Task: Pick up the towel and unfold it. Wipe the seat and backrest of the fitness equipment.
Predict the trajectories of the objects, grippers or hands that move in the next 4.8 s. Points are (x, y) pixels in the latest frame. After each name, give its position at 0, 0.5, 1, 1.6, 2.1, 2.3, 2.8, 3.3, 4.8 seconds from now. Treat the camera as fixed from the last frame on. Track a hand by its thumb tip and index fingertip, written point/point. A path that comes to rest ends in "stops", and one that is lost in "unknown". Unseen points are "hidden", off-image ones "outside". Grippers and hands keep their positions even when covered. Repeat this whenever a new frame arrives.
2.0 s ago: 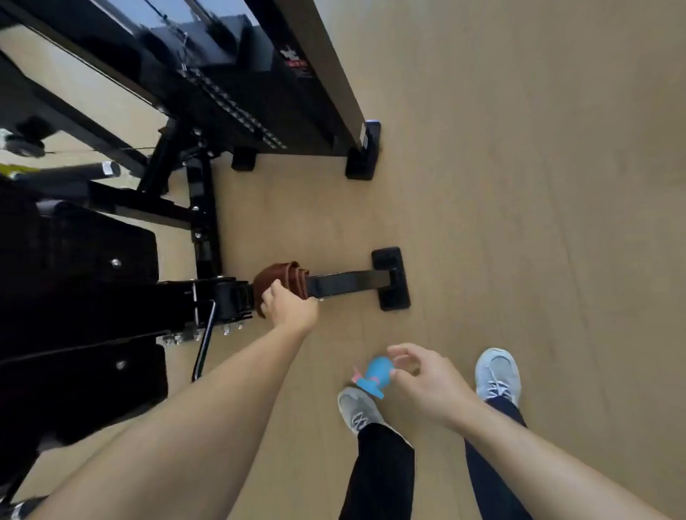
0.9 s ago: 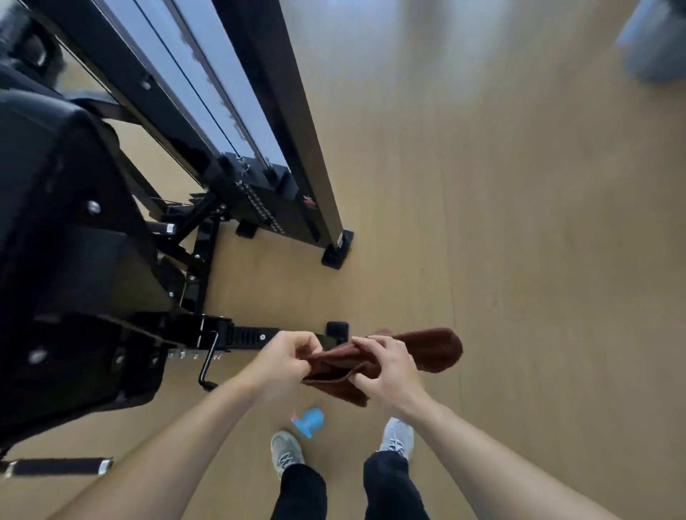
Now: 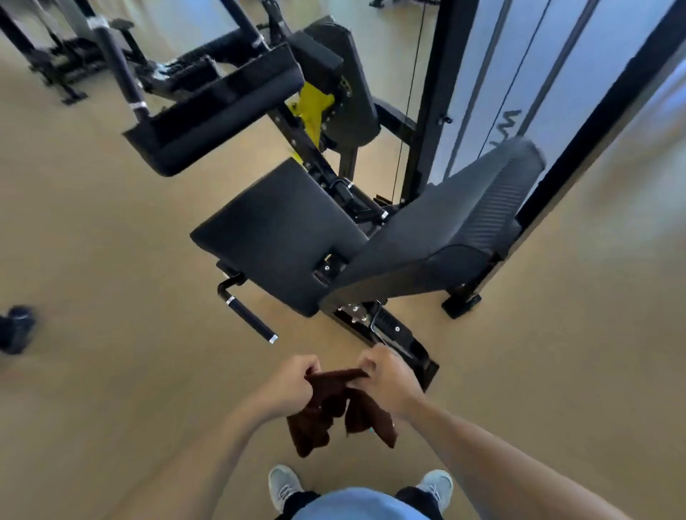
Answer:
brown towel: (338, 402) (184, 358) (190, 276) (286, 191) (310, 202) (315, 202) (315, 190) stops
left hand: (306, 386)/(317, 384) (173, 370)/(186, 369) (207, 304)/(240, 326) (225, 189)/(227, 192) (246, 175)/(256, 182) (253, 169)/(266, 170) (284, 171)/(289, 157) (290, 149)/(282, 156) (303, 180)/(308, 186)
right hand: (349, 382)/(357, 380) (199, 325)/(207, 340) (197, 207)/(179, 192) (331, 138)/(317, 134) (357, 167)/(366, 156) (375, 174)/(371, 174) (368, 202)/(371, 195) (354, 184)/(356, 190) (343, 164)/(330, 160)

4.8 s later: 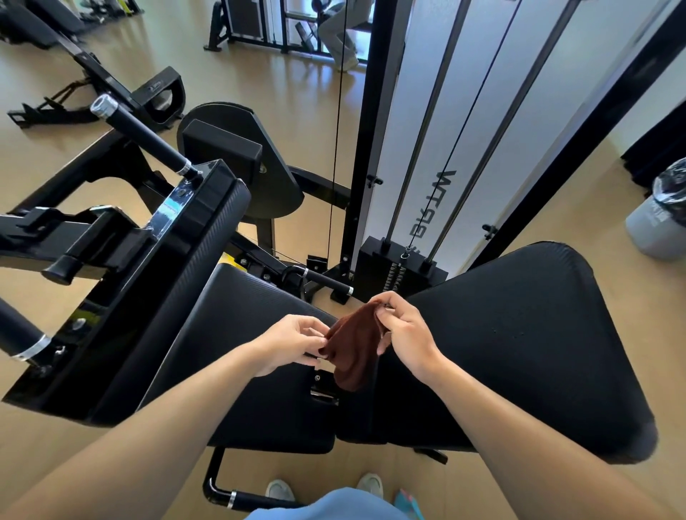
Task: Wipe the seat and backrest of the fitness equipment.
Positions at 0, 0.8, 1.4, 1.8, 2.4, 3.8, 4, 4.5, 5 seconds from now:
brown towel: (354, 344) (366, 340) (351, 343) (367, 362) (433, 358) (390, 314) (370, 347) (369, 332) (354, 410)
left hand: (330, 338)/(334, 339) (341, 319)/(339, 322) (338, 277)/(342, 284) (355, 332)/(360, 345) (411, 336)/(418, 367) (317, 366)/(314, 363) (314, 376)/(312, 374) (305, 363)/(305, 361) (299, 387)/(298, 385)
right hand: (380, 307)/(365, 309) (405, 296)/(392, 293) (369, 338)/(357, 330) (371, 339)/(370, 325) (413, 301)/(428, 281) (361, 342)/(368, 329) (347, 376)/(352, 374) (343, 348)/(350, 338) (340, 441)/(330, 429)

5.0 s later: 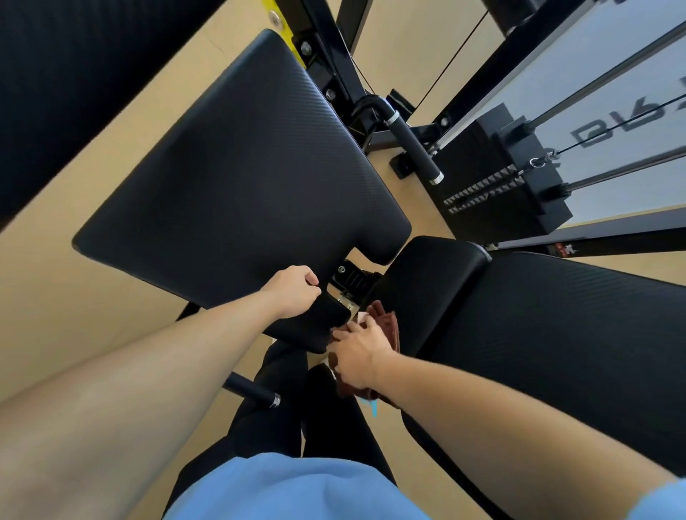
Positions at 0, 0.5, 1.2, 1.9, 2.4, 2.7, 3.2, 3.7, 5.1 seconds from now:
brown towel: (373, 341) (410, 294) (502, 257) (504, 265) (463, 299) (467, 325) (656, 332) outside outside
left hand: (317, 286)/(317, 279) (321, 303)/(321, 295) (362, 325)/(359, 315) (357, 311)/(354, 300) (359, 286)/(359, 276) (421, 287)/(425, 284) (517, 304)/(521, 292) (534, 396)/(530, 369) outside
right hand: (342, 369)/(335, 343) (359, 330)/(372, 307) (455, 280)/(465, 271) (449, 295)/(468, 282) (451, 313)/(457, 295) (432, 375)/(442, 323) (608, 378)/(632, 321) outside outside

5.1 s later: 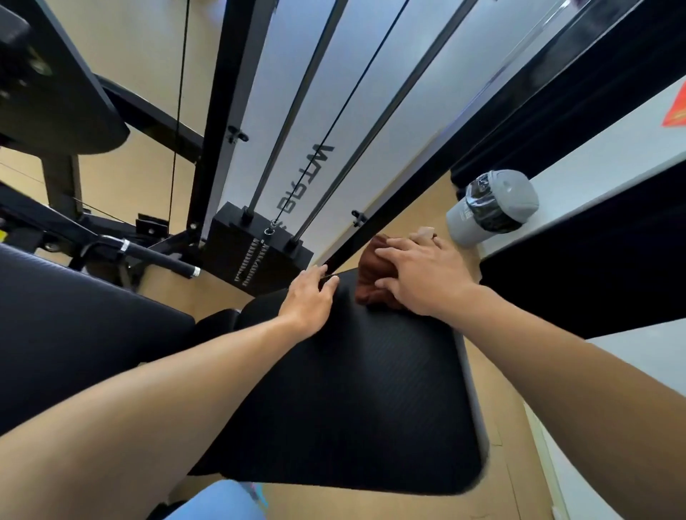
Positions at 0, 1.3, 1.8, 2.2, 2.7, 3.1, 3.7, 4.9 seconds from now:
brown towel: (381, 273) (315, 394) (246, 346) (229, 381) (236, 371) (240, 361) (216, 458) (189, 489)
left hand: (333, 275)/(324, 264) (245, 410)/(232, 396) (215, 444)/(224, 436) (199, 397)/(185, 387) (223, 385)/(202, 386) (222, 366)/(219, 363) (218, 447)/(217, 452) (213, 482)/(189, 481)
right hand: (374, 277)/(376, 247) (322, 416)/(293, 397) (241, 352)/(238, 326) (212, 384)/(212, 371) (213, 368)/(203, 347) (216, 360)/(233, 365) (185, 450)/(219, 436) (171, 489)/(183, 470)

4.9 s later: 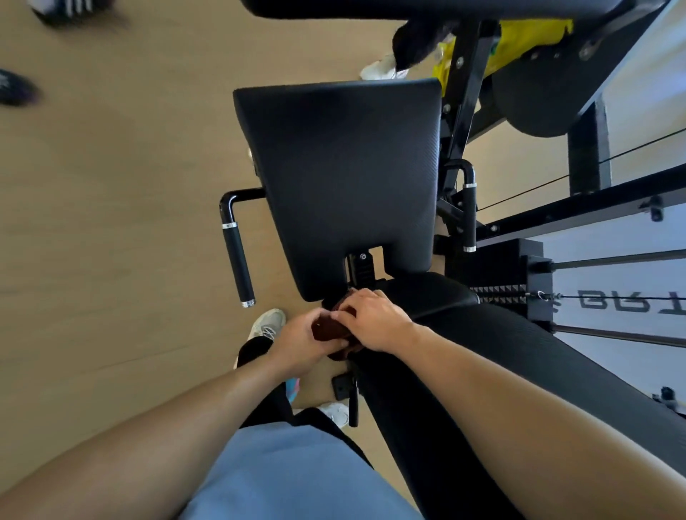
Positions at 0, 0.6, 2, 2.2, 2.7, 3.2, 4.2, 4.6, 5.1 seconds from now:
brown towel: (333, 327) (338, 304) (378, 461) outside outside outside outside outside outside
left hand: (346, 346)/(339, 324) (322, 295)/(327, 308) (336, 459)/(346, 470) (358, 489)/(367, 480) outside outside/(436, 504) outside outside/(573, 485) outside/(625, 449)
right hand: (333, 312)/(340, 315) (308, 325)/(327, 294) (386, 484)/(372, 433) outside/(404, 511) outside outside outside outside outside

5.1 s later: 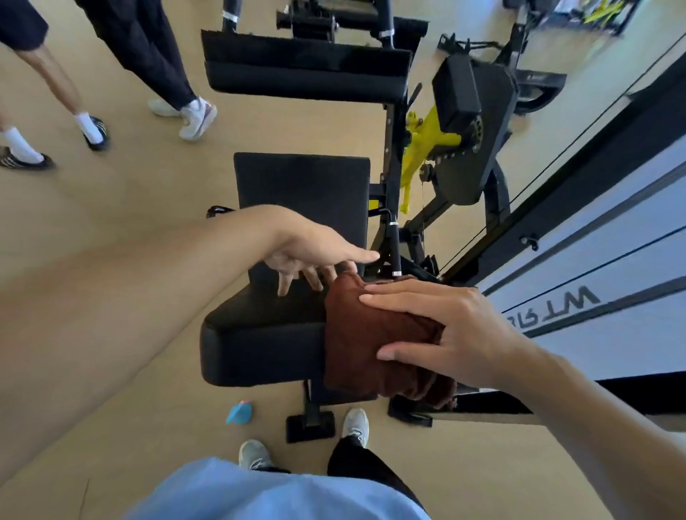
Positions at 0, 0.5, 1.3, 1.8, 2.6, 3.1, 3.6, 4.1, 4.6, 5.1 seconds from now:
brown towel: (370, 343) (447, 300) (384, 274) (393, 283) (405, 262) (391, 290) (371, 287) (367, 283) (322, 267) (285, 270)
left hand: (377, 256)/(354, 277) (427, 262)/(409, 281) (376, 278)/(363, 277) (371, 268)/(365, 270) (385, 260)/(394, 259) (376, 254)/(375, 266) (349, 274)/(341, 284) (345, 275)/(338, 281) (282, 274)/(264, 287) (263, 277)/(255, 286)
right hand: (379, 347)/(360, 293) (446, 288)/(427, 291) (388, 272)/(390, 271) (384, 268)/(378, 274) (420, 251)/(402, 249) (376, 264)/(369, 268) (364, 268)/(377, 281) (359, 277)/(348, 271) (323, 271)/(315, 265) (280, 270)/(276, 272)

